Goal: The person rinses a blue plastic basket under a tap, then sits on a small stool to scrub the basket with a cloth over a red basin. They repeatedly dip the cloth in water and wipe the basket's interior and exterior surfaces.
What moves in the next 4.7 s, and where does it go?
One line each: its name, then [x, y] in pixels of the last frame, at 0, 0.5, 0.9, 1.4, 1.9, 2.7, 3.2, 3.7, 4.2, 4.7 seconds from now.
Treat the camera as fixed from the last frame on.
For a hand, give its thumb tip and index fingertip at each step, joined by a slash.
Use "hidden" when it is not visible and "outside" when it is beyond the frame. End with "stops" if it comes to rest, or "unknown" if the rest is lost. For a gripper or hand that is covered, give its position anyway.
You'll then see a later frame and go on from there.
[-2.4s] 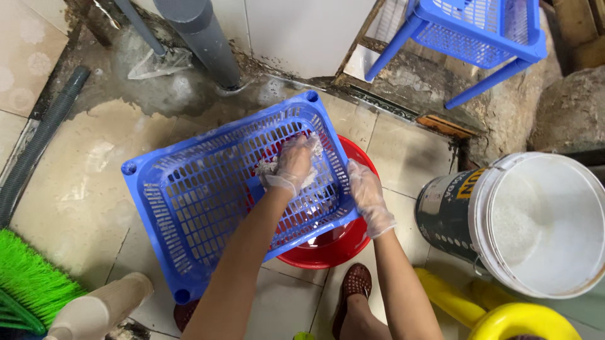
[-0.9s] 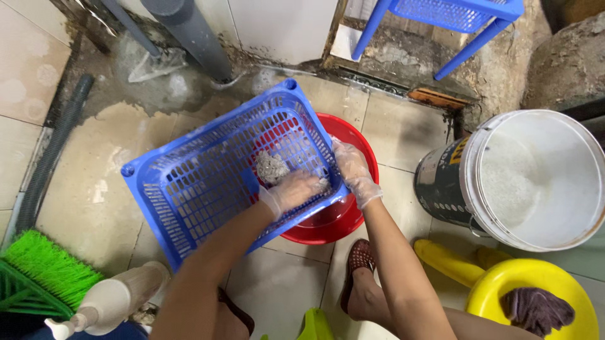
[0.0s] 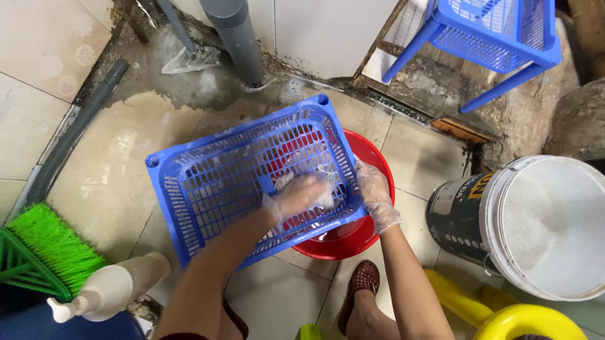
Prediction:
blue plastic basket: [257, 187] [255, 187] [254, 188] [253, 185] [252, 187] [278, 182] [276, 191] [284, 182] stops
soapy whitish scrubbing cloth: [312, 187] [301, 175] [294, 133] [312, 176] [304, 193] [300, 181] [250, 187] [227, 177] [230, 164] [222, 158]
left hand: [322, 190]/[326, 189] [331, 193]/[338, 181] [298, 133]/[301, 127] [321, 184]/[326, 182] [311, 194]/[313, 191] [290, 190]/[296, 176] [193, 193]/[179, 172] [184, 177]/[182, 155] [188, 182]/[189, 161] [190, 190]/[190, 163]
right hand: [356, 161]/[346, 162] [357, 162]/[348, 164] [355, 161]/[350, 164] [354, 164]/[347, 162] [353, 163]/[350, 162] [367, 163]/[373, 154] [254, 189]/[252, 184] [227, 200]/[224, 199] [228, 156]/[238, 145] [223, 170]/[211, 167]

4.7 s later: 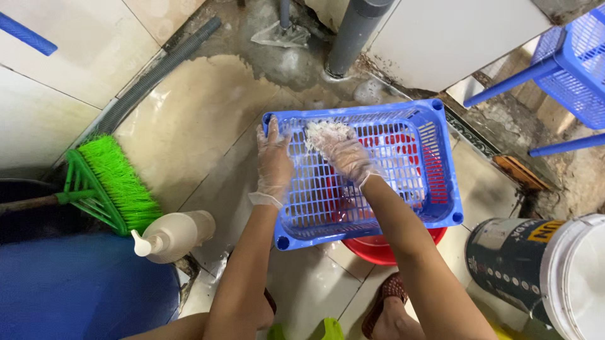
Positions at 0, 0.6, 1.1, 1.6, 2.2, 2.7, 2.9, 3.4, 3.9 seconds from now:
soapy whitish scrubbing cloth: [324, 135] [312, 155] [310, 212] [297, 218] [303, 215] [358, 163] [361, 192] [358, 136] [352, 131]
left hand: [282, 157]/[291, 132] [284, 150]/[291, 135] [294, 159]/[294, 134] [285, 150]/[295, 133] [286, 151]/[296, 134] [382, 224]/[356, 196] [372, 240]/[349, 227] [364, 233]/[343, 228] [362, 221]/[347, 225]
right hand: [322, 146]/[311, 140] [307, 149]/[310, 136] [320, 194]/[311, 189] [301, 225]/[291, 219] [309, 231]/[302, 217] [368, 181]/[361, 168] [380, 208]/[372, 197] [364, 123]/[362, 125] [357, 140]/[350, 131]

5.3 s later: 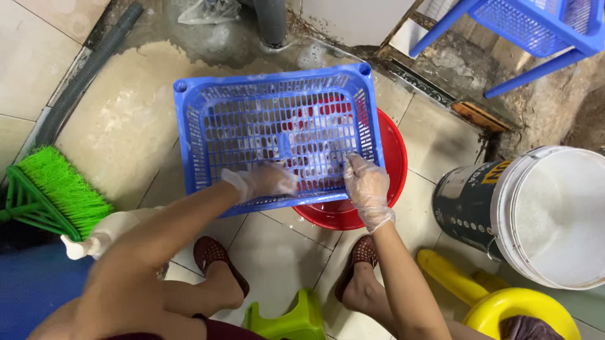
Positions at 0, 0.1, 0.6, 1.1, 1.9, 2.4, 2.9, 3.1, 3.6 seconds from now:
blue plastic basket: [280, 139] [278, 140] [280, 138] [282, 141] [274, 137] [271, 136] [264, 142] stops
soapy whitish scrubbing cloth: [285, 182] [280, 181] [304, 149] [325, 168] [343, 159] [336, 167] [343, 108] [348, 154] [338, 84]
left hand: [287, 194]/[284, 197] [277, 193]/[293, 184] [310, 160]/[314, 156] [330, 159]/[332, 153] [344, 154]/[345, 155] [340, 171]/[337, 174] [353, 109]/[351, 109] [347, 165]/[353, 157] [342, 95]/[340, 85]
right hand: [345, 161]/[347, 155] [344, 162]/[345, 155] [342, 168]/[345, 163] [343, 165]/[345, 162] [378, 149]/[382, 136] stops

